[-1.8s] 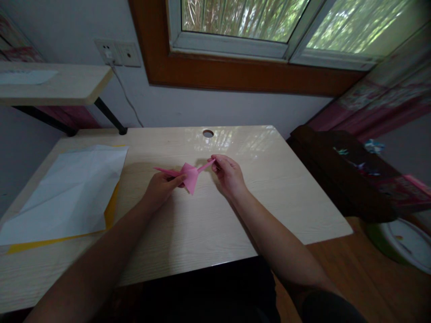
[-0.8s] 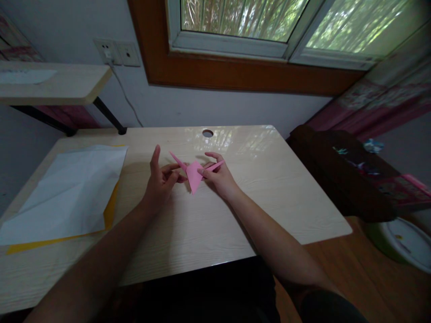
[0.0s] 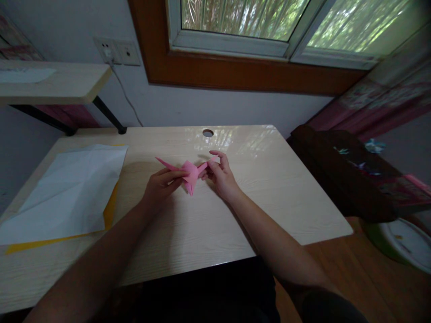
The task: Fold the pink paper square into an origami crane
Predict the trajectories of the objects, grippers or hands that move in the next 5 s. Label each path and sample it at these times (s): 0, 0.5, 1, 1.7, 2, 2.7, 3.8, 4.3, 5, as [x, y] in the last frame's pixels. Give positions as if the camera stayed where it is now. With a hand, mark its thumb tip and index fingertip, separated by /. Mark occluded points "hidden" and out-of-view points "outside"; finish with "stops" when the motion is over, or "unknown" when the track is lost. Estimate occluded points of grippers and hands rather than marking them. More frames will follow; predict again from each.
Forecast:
left hand: [183, 179]/[188, 174] [181, 175]/[181, 172] [188, 179]/[183, 179] [188, 177]/[181, 176] [187, 178]/[180, 163] [187, 175]/[167, 150] [186, 179]/[188, 173] [186, 181]/[189, 174] [190, 179]/[187, 179]
right hand: [208, 163]/[211, 155] [195, 179]/[192, 172] [194, 176]/[196, 174] [195, 173]/[198, 170] [194, 173]/[200, 164] [193, 174]/[219, 143] [197, 179]/[196, 177] [196, 180]/[192, 173] [196, 173]/[195, 174]

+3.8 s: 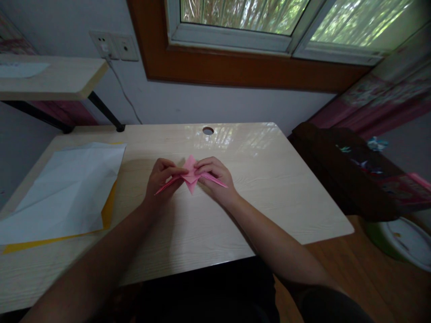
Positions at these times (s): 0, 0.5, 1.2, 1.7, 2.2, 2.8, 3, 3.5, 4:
left hand: [186, 178]/[187, 171] [185, 180]/[189, 173] [190, 178]/[186, 178] [189, 177]/[186, 167] [187, 180]/[185, 170] [183, 178]/[178, 170] [189, 181]/[188, 181] [185, 178]/[187, 172] [183, 174]/[186, 172]
right hand: [196, 177]/[196, 176] [196, 179]/[192, 172] [196, 172]/[195, 172] [194, 173]/[196, 171] [194, 175]/[195, 172] [202, 174]/[197, 170] [200, 179]/[197, 169] [192, 184]/[185, 175] [193, 187]/[183, 180]

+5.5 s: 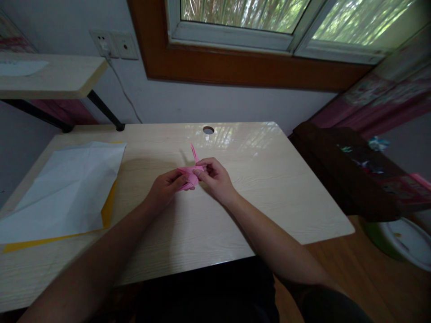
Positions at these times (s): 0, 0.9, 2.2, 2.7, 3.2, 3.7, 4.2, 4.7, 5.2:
left hand: [188, 176]/[190, 178] [187, 173]/[188, 177] [185, 172]/[189, 175] [185, 173]/[190, 177] [186, 172]/[193, 176] [185, 172]/[191, 176] [189, 174]/[192, 175] [197, 183]/[196, 183] [196, 184]/[195, 185]
right hand: [195, 172]/[197, 166] [194, 173]/[191, 168] [194, 174]/[187, 170] [193, 175]/[187, 170] [194, 175]/[186, 171] [193, 175]/[197, 154] stops

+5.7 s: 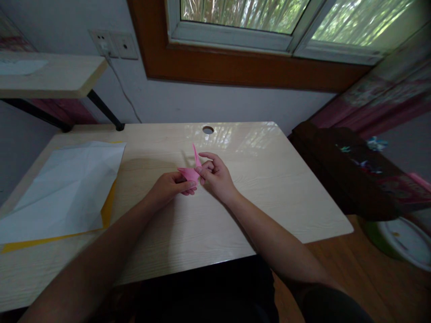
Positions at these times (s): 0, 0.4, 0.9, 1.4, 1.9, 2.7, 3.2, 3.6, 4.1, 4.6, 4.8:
pink origami paper crane: [191, 175] [189, 176] [196, 166] [204, 157] [193, 168] [192, 167] [193, 168] [199, 168] [201, 167] [191, 173] [190, 172]
left hand: [197, 184]/[195, 185] [195, 182]/[194, 184] [192, 180]/[190, 175] [189, 176]/[184, 165] [187, 174]/[186, 174] [186, 173]/[185, 176] [176, 166]/[176, 168] [182, 169]/[181, 171] [176, 165]/[174, 165] [189, 175]/[193, 172] [184, 170]/[189, 165]
right hand: [197, 169]/[199, 156] [193, 176]/[196, 156] [202, 166]/[206, 151] [209, 160]/[213, 154] [195, 175]/[203, 171] [195, 173]/[197, 176] [196, 173]/[195, 172] [194, 176]/[199, 178] [197, 173]/[203, 176] [195, 175]/[192, 171] [196, 176]/[187, 166]

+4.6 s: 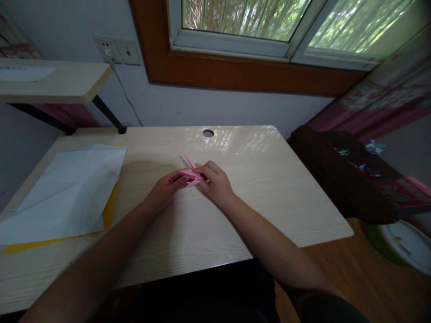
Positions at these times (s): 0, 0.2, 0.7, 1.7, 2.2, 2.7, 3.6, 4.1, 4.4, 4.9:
pink origami paper crane: [192, 176] [190, 174] [186, 177] [195, 166] [190, 170] [177, 165] [173, 164] [175, 163] [175, 163] [187, 171]
left hand: [190, 177]/[193, 175] [185, 173]/[190, 168] [185, 178]/[181, 161] [190, 180]/[188, 175] [187, 175]/[187, 177] [178, 168]/[177, 168] [178, 170]/[175, 169] [176, 170]/[173, 167] [173, 169]/[170, 166] [185, 178]/[183, 176]
right hand: [196, 177]/[192, 173] [196, 178]/[188, 169] [199, 177]/[191, 173] [201, 170]/[203, 169] [195, 176]/[196, 176] [202, 166]/[201, 165] [194, 175]/[191, 173] [197, 172]/[196, 173] [200, 169]/[199, 168] [193, 177]/[193, 177]

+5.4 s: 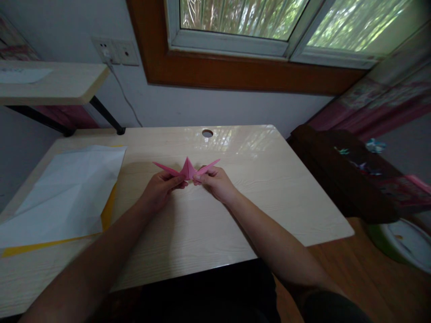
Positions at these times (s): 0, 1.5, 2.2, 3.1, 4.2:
pink origami paper crane: [188, 170] [170, 174] [167, 167] stops
right hand: [195, 177]/[195, 179] [199, 173]/[198, 173] [198, 171]/[198, 168] [200, 176]/[194, 171] [197, 172]/[193, 166]

